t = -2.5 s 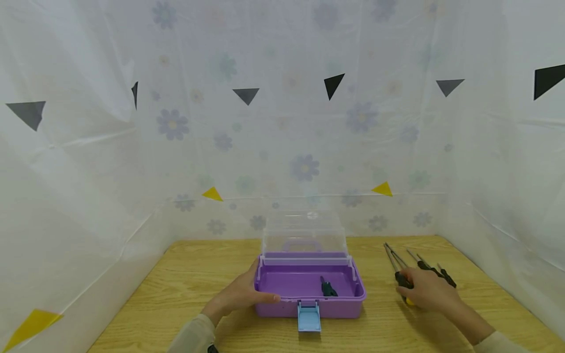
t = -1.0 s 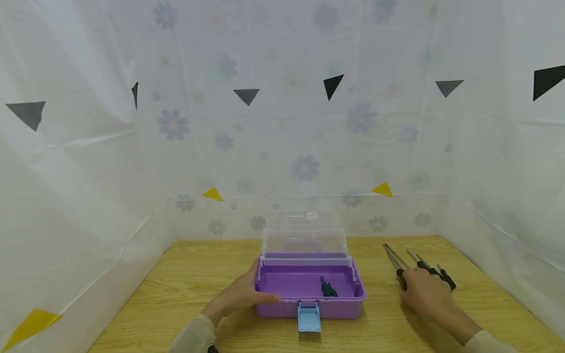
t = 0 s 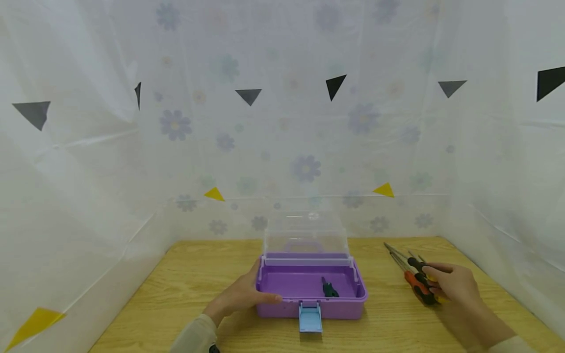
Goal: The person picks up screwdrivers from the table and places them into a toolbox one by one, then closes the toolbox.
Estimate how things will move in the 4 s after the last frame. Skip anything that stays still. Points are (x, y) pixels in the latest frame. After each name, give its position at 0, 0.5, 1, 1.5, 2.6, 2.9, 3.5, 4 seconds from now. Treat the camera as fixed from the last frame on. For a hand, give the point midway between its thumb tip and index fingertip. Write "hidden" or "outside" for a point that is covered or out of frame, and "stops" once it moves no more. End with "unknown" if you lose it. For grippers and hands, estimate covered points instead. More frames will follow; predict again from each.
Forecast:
long black and yellow screwdriver: (411, 261) (413, 259) (412, 253) (405, 260) (396, 253) (388, 254) (364, 261) (351, 267)
right hand: (425, 267) (438, 264) (442, 260) (436, 265) (430, 257) (421, 256) (396, 259) (381, 261)

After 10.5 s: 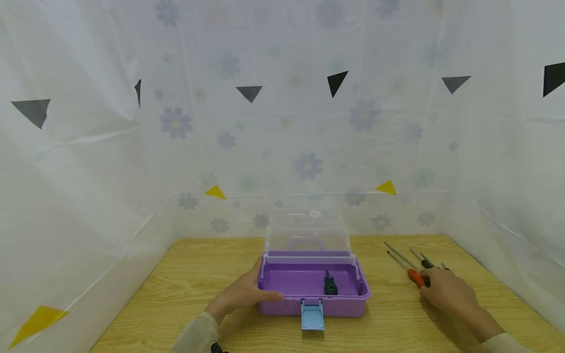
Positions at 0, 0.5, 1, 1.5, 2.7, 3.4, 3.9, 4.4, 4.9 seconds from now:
orange and black screwdriver: (411, 274) (412, 270) (415, 264) (414, 261) (409, 244) (397, 241) (387, 243) (368, 250) (356, 256)
right hand: (423, 286) (424, 278) (431, 267) (434, 264) (437, 252) (429, 247) (416, 248) (396, 251) (382, 255)

